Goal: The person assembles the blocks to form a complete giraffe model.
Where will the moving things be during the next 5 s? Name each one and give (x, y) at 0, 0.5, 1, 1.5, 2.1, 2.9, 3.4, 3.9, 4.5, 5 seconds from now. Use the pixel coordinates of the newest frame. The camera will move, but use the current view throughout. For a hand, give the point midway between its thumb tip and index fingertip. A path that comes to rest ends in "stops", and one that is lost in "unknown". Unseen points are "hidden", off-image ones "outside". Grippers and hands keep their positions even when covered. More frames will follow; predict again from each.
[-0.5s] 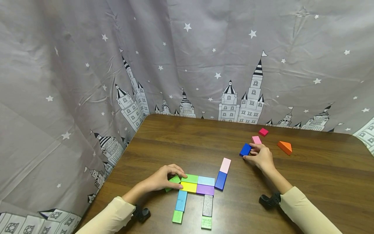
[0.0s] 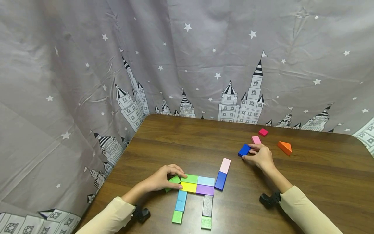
dark blue rectangular block: (244, 150) (238, 150) (232, 151) (230, 151) stops
right hand: (239, 151) (232, 150) (227, 151) (225, 152) (225, 151) (224, 152) (224, 152) (228, 147) (246, 137) (249, 140)

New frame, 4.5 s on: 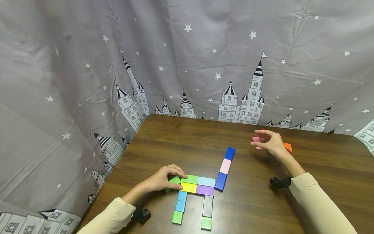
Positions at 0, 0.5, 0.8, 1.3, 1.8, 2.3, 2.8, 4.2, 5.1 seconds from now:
bright pink rectangular block: (257, 142) (257, 142) (258, 143) (257, 144) (257, 145) (256, 144) (255, 144) (236, 141) (235, 141)
right hand: (246, 137) (249, 140) (249, 143) (250, 143) (251, 144) (250, 145) (248, 145) (231, 141) (230, 141)

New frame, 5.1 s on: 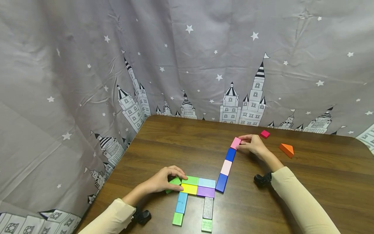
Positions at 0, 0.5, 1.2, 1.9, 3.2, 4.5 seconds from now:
small red square block: (265, 134) (265, 134) (265, 134) hidden (265, 134) (247, 135)
right hand: (231, 142) (231, 145) (230, 144) (251, 133) (259, 136) (242, 136)

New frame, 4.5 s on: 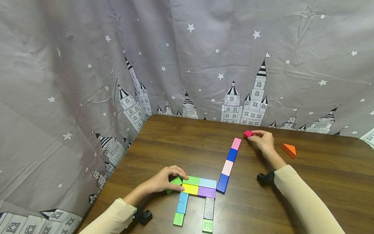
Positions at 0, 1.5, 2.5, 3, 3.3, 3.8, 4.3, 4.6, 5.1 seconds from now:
small red square block: (248, 134) (241, 136) stops
right hand: (243, 135) (236, 136) (235, 136) (235, 136) (235, 135) (249, 131) (272, 134) (279, 139) (282, 146)

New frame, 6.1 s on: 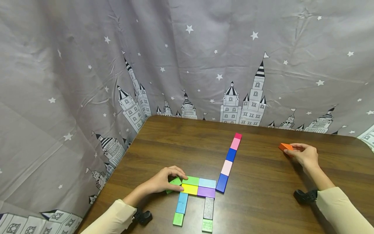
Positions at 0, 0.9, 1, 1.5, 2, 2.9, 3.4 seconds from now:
orange triangular block: (286, 147) (273, 142) (271, 141) (261, 140) (254, 139) (248, 138) (248, 138)
right hand: (280, 148) (267, 143) (265, 142) (255, 140) (248, 139) (241, 139) (241, 138)

